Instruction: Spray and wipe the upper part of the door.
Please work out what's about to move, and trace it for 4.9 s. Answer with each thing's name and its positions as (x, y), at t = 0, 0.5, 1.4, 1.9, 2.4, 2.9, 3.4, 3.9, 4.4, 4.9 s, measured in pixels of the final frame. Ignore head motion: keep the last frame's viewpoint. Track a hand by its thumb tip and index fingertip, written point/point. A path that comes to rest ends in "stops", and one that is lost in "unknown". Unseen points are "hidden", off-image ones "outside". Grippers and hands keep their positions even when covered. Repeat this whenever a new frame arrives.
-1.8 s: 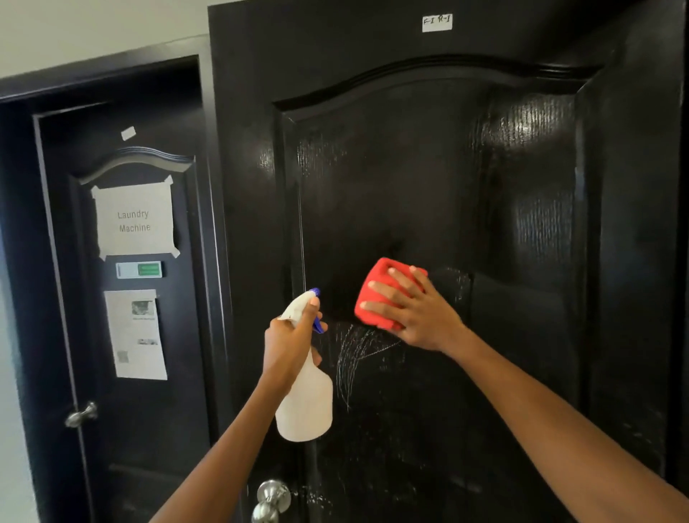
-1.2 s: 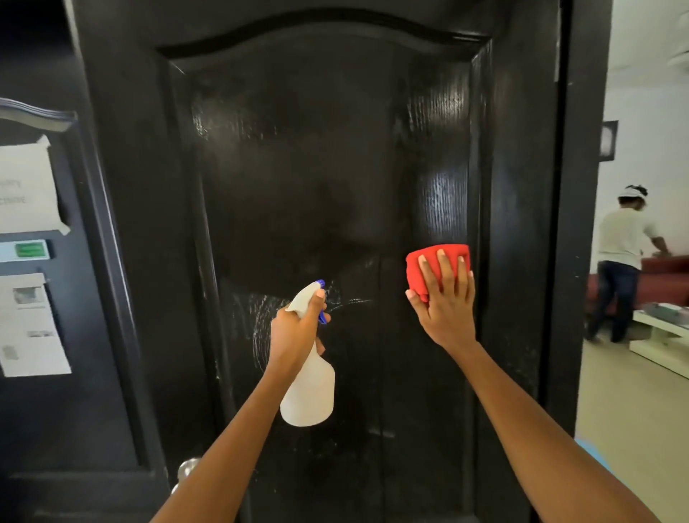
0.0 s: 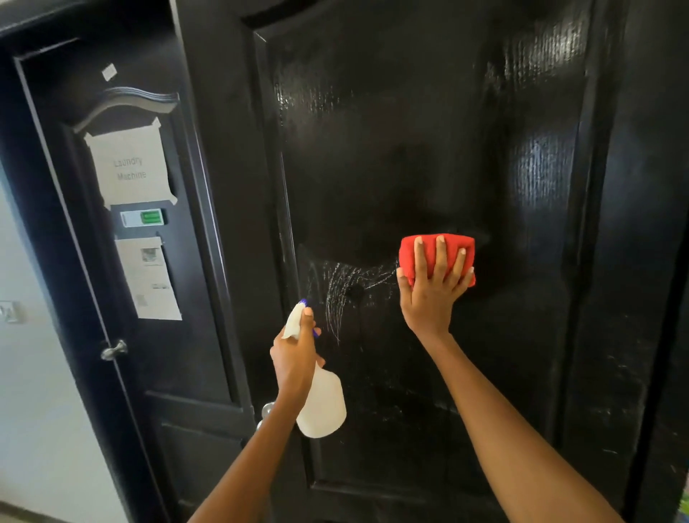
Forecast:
white spray bottle with blue nozzle: (317, 388) (272, 395) (348, 378) (397, 381) (358, 379) (322, 371) (257, 361) (216, 359) (210, 307) (204, 327)
folded red cloth: (437, 261) (317, 316) (385, 312) (547, 295) (463, 299) (400, 294) (307, 182) (305, 318) (280, 136) (299, 304)
left hand: (306, 311)/(314, 325) (272, 317)/(276, 331) (351, 301)/(357, 320) (404, 310)/(406, 320) (372, 304)/(374, 329) (313, 299)/(321, 315) (252, 289)/(260, 301) (226, 286)/(234, 298) (214, 234)/(225, 247) (214, 257)/(224, 269)
right hand: (401, 270)/(423, 243) (323, 345)/(306, 331) (386, 341)/(362, 315) (504, 308)/(533, 281) (438, 318)/(448, 285) (376, 326)/(376, 289) (293, 217)/(281, 185) (310, 344)/(287, 328) (274, 169)/(258, 128) (297, 336)/(276, 298)

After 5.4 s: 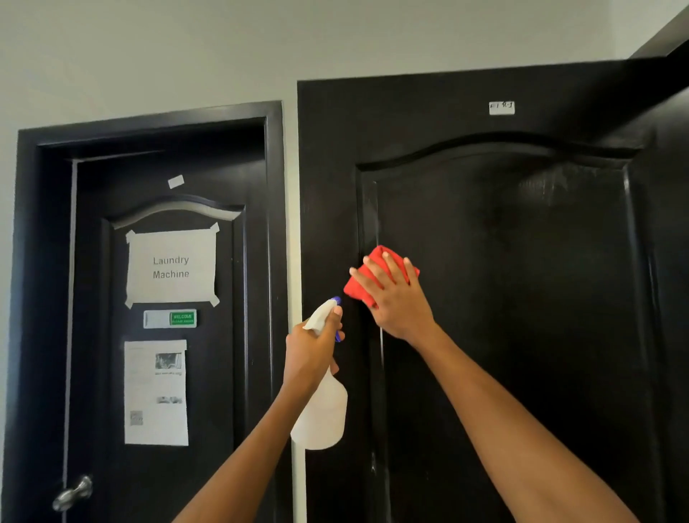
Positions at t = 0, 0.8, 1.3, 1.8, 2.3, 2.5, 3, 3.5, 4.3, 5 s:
white spray bottle with blue nozzle: (320, 395) (312, 359) outside outside outside outside outside outside outside (680, 512)
folded red cloth: (380, 276) (376, 223) (387, 437) outside (545, 479) (523, 474) (567, 491) (646, 451) outside (686, 370)
left hand: (336, 311)/(337, 326) (322, 279)/(319, 294) (331, 432)/(336, 451) (348, 504)/outside (405, 512)/outside (406, 513)/outside (499, 504)/outside (580, 482)/(570, 491) (648, 461)/(637, 471) (675, 424)/(664, 438)
right hand: (369, 305)/(356, 269) (353, 243)/(357, 210) (377, 473)/(365, 428) outside (514, 487)/(541, 453) (474, 477)/(502, 449) outside/(548, 477) (612, 450)/(632, 418) outside (660, 395)/(681, 352)

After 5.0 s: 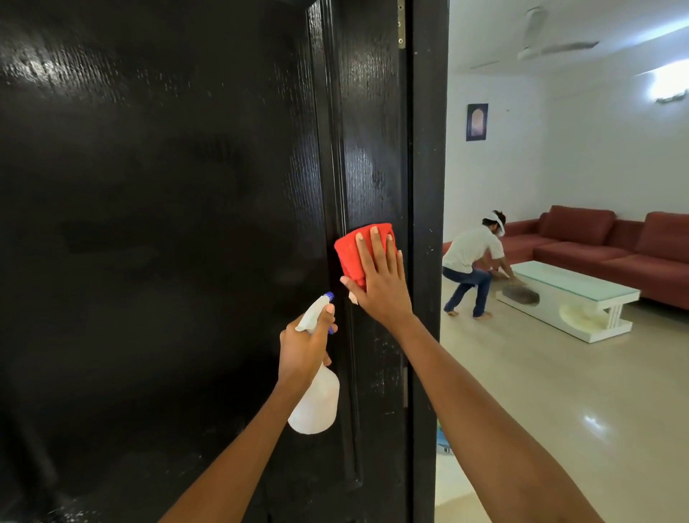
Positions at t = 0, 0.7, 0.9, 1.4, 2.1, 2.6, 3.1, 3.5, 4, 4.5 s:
white spray bottle with blue nozzle: (313, 383) (326, 403) (325, 421) (314, 432) (303, 448) (302, 440) (291, 468) (280, 467) (307, 505) outside
folded red cloth: (365, 253) (383, 230) (383, 245) (382, 255) (388, 405) (381, 302) (388, 404) (353, 321) (373, 425) (370, 426)
left hand: (327, 308)/(328, 319) (348, 321)/(341, 340) (349, 338)/(341, 358) (331, 348)/(326, 368) (317, 372)/(314, 382) (312, 365)/(312, 371) (302, 390)/(300, 396) (292, 388)/(294, 396) (313, 434)/(317, 438) (328, 469)/(333, 475)
right hand: (343, 280)/(364, 238) (364, 255)/(378, 213) (363, 269)/(377, 228) (357, 274)/(380, 236) (384, 391)/(405, 402) (362, 297)/(393, 287) (383, 381)/(404, 392) (329, 336)/(358, 310) (349, 438)/(371, 410) (349, 438)/(368, 413)

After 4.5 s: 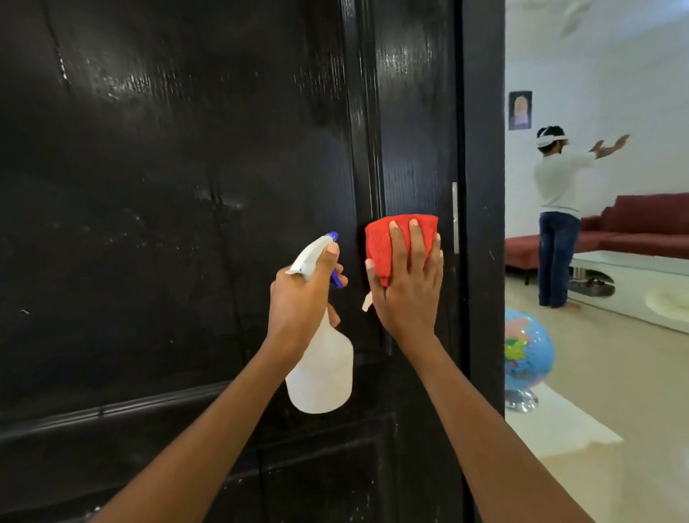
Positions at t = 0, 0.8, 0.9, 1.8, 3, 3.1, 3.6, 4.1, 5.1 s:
white spray bottle with blue nozzle: (319, 347) (292, 318) (274, 300) (329, 370) (208, 398) (186, 386) (160, 376) (173, 380) (108, 387)
folded red cloth: (402, 248) (397, 141) (392, 102) (412, 295) (343, 227) (324, 194) (335, 182) (338, 202) (309, 157)
left hand: (330, 251)/(339, 275) (294, 197)/(307, 236) (277, 178)/(293, 217) (352, 262)/(352, 288) (218, 266)/(230, 298) (194, 256)/(210, 289) (166, 245)/(185, 280) (175, 249)/(194, 281) (104, 249)/(132, 279)
right hand: (369, 265)/(398, 230) (360, 142)/(385, 96) (355, 104)/(381, 60) (395, 311)/(404, 269) (308, 247)/(318, 201) (295, 221)/(301, 174) (296, 195)/(322, 152) (302, 217)/(324, 173) (261, 174)/(284, 130)

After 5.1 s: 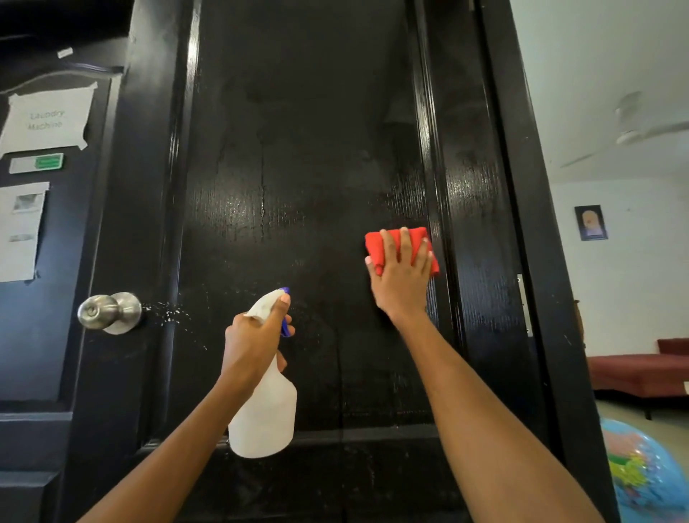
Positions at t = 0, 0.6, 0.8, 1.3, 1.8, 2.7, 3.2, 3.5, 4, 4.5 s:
white spray bottle with blue nozzle: (263, 396) (296, 445) (293, 466) (339, 506) outside outside outside outside outside outside
folded red cloth: (401, 252) (437, 337) (400, 377) (479, 369) (478, 433) (534, 446) (533, 481) (463, 480) (431, 458) (281, 470)
left hand: (281, 299)/(287, 323) (316, 346)/(321, 372) (313, 362)/(317, 388) (358, 396)/(362, 420) (384, 417)/(387, 444) (385, 435)/(389, 464) (375, 456)/(379, 483) (336, 470)/(340, 498) (273, 476)/(276, 503) (224, 489)/(225, 519)
right hand: (366, 263)/(384, 235) (414, 355)/(426, 319) (373, 404)/(379, 361) (465, 388)/(467, 346) (457, 464)/(466, 416) (492, 466)/(522, 429) (506, 504)/(532, 453) (415, 501)/(442, 455) (406, 488)/(419, 441) outside/(256, 468)

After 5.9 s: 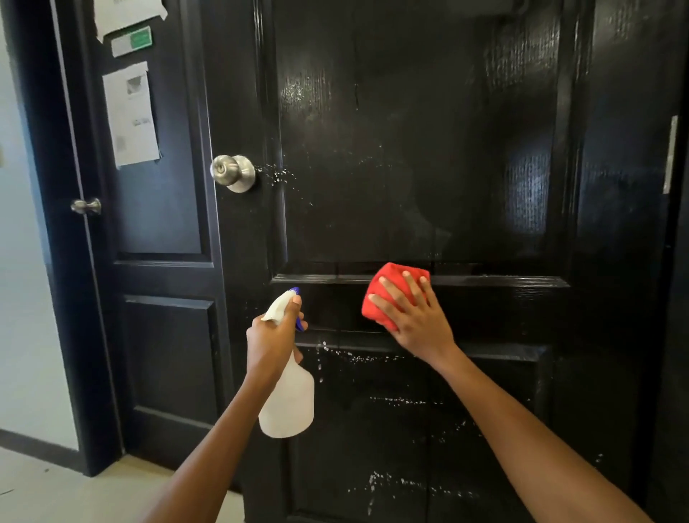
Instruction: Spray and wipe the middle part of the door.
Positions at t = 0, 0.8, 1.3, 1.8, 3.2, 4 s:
white spray bottle with blue nozzle: (286, 383) (335, 311) (344, 310) (322, 279) (263, 272) (248, 267)
folded red cloth: (395, 295) (415, 224) (469, 209) (402, 229) (337, 152) (365, 105)
left hand: (296, 299)/(296, 316) (350, 233)/(353, 259) (358, 230)/(359, 258) (322, 199)/(329, 223) (265, 196)/(273, 216) (253, 192)/(259, 207)
right hand: (389, 321)/(381, 292) (404, 261)/(392, 231) (436, 236)/(445, 199) (380, 265)/(371, 229) (315, 190)/(311, 159) (341, 130)/(347, 97)

